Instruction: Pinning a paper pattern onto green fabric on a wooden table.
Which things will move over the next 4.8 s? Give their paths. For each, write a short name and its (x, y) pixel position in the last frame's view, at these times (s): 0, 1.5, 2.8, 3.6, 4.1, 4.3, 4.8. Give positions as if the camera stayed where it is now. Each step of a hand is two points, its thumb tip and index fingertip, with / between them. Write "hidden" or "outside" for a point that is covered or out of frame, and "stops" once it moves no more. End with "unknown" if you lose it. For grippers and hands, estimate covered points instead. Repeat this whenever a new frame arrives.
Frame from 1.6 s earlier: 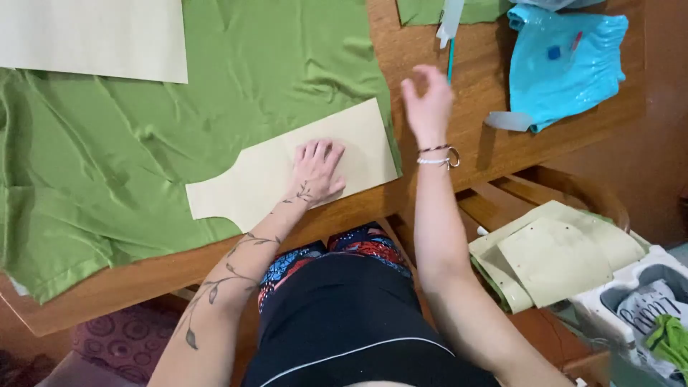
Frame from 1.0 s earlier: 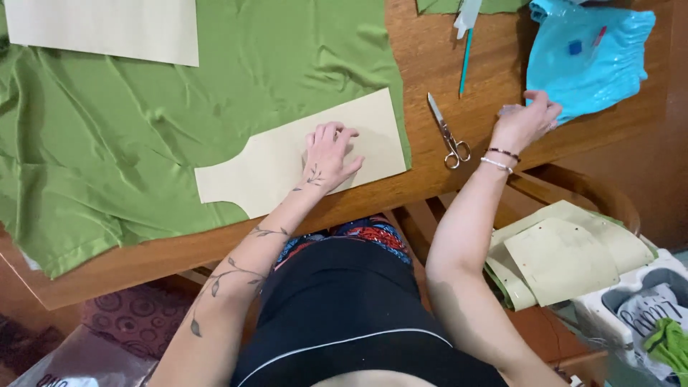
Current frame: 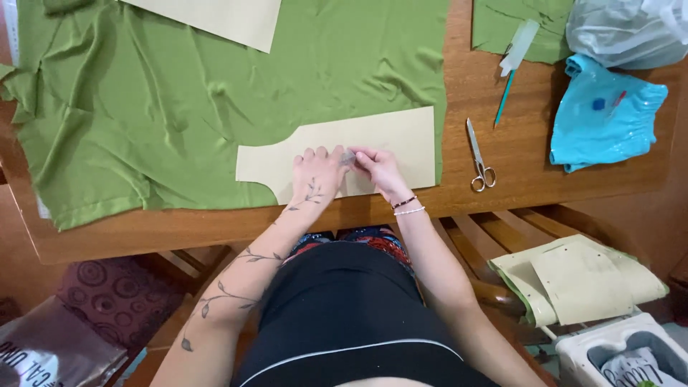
small translucent pin box: (353, 158) (354, 51) stops
cream paper bodice pattern: (335, 148) (335, 148) (335, 148) (349, 153) stops
left hand: (345, 169)/(338, 153) (350, 75)/(326, 41) (430, 174)/(433, 168) (378, 133)/(373, 113) (378, 137)/(376, 115) (375, 136)/(376, 114) (387, 198)/(394, 188)
right hand: (355, 152)/(349, 147) (376, 141)/(373, 137) (451, 191)/(453, 189) (441, 185)/(442, 185) (442, 183)/(442, 184) (443, 185)/(445, 185) (426, 187)/(428, 186)

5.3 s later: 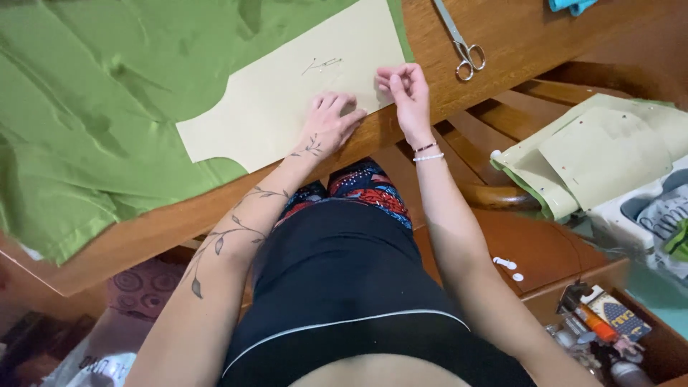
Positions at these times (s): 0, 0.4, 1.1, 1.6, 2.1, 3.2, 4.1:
cream paper bodice pattern: (295, 95) (301, 88) (309, 82) (300, 84) (288, 98) stops
left hand: (361, 119)/(364, 113) (295, 149)/(294, 135) (255, 146)/(260, 142) (374, 95)/(377, 86) (399, 84)/(401, 76) (403, 81)/(408, 80) (402, 88)/(405, 78)
right hand: (392, 74)/(393, 75) (394, 71)/(395, 74) (398, 68)/(397, 69) (397, 67)/(398, 66) (433, 85)/(436, 85) (415, 94)/(417, 93) (415, 73)/(433, 71)

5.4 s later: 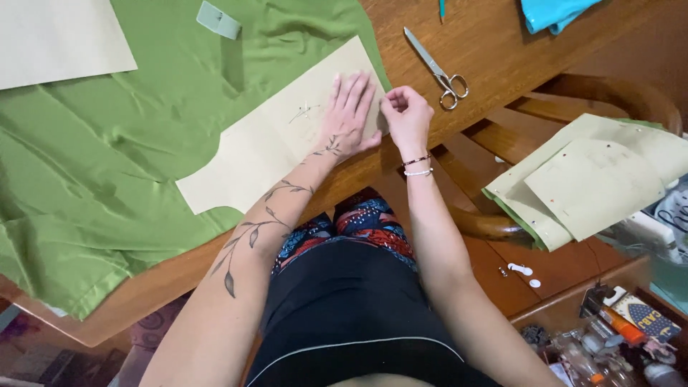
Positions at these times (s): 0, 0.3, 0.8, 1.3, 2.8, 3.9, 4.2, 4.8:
sewing pin: hidden hidden hidden hidden hidden (388, 79) (398, 54) (380, 61)
left hand: (382, 131)/(376, 84) (380, 130)/(376, 80) (380, 129)/(375, 83) (382, 125)/(376, 83) (366, 115)/(366, 81) (384, 119)/(362, 69) (384, 120)/(360, 66) (384, 119)/(361, 57)
right hand: (383, 100)/(385, 98) (385, 101)/(386, 99) (381, 94)/(382, 93) (380, 92)/(381, 88) (324, 100)/(321, 99) (391, 63)/(394, 55) (406, 57)/(407, 52) (410, 56)/(407, 54)

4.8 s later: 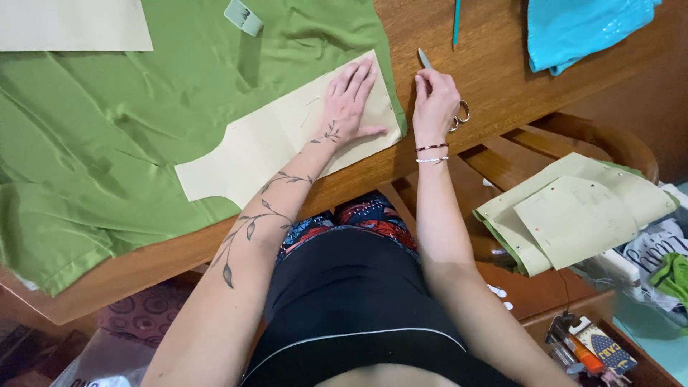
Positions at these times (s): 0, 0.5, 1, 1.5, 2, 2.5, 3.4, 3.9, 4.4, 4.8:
sewing pin: (392, 76) (377, 78) (376, 78) (375, 74) (374, 74) hidden hidden hidden hidden hidden
right hand: (421, 76)/(419, 73) (380, 80)/(379, 83) (380, 79)/(380, 82) (378, 73)/(378, 78) (381, 74)/(378, 76) (434, 78)/(438, 73) (374, 56)/(375, 58) (381, 46)/(380, 47) (378, 47)/(378, 48) (373, 50)/(372, 52)

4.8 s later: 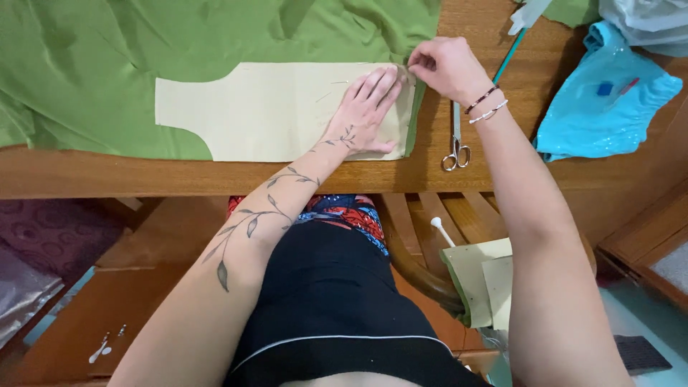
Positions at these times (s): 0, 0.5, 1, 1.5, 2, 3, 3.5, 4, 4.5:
left hand: (399, 143)/(400, 80) (399, 145)/(398, 77) (399, 147)/(384, 92) (386, 141)/(385, 91) (369, 140)/(372, 104) (373, 139)/(375, 106) (368, 117)/(366, 91) (363, 126)/(365, 97) (362, 125)/(347, 75)
right hand: (413, 67)/(412, 68) (417, 64)/(413, 70) (411, 65)/(411, 56) (405, 70)/(405, 70) (379, 60)/(380, 56) (381, 54)/(387, 55) (388, 59)/(383, 61) (373, 70)/(377, 66) (371, 69)/(373, 66)

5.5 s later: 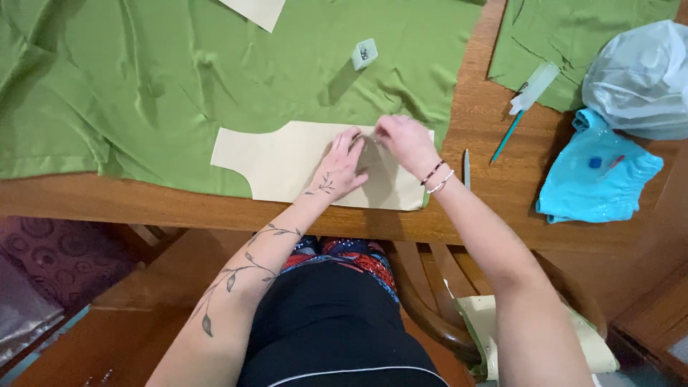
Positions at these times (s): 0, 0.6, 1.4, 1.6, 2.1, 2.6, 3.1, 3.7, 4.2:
sewing pin: (371, 135) (369, 126) (361, 126) (360, 127) (353, 129) (346, 130) hidden hidden hidden
left hand: (366, 172)/(364, 140) (361, 174)/(360, 139) (358, 170)/(344, 136) (356, 172)/(343, 136) (353, 169)/(343, 135) (354, 170)/(345, 136) (334, 167)/(335, 148) (325, 153)/(325, 145) (327, 159)/(319, 134)
right hand: (377, 141)/(380, 134) (374, 127)/(374, 124) (364, 132)/(367, 130) (365, 132)/(366, 128) (357, 129)/(361, 129) (348, 129)/(355, 121) (354, 157)/(348, 150) (341, 156)/(344, 153) (333, 128)/(334, 126)

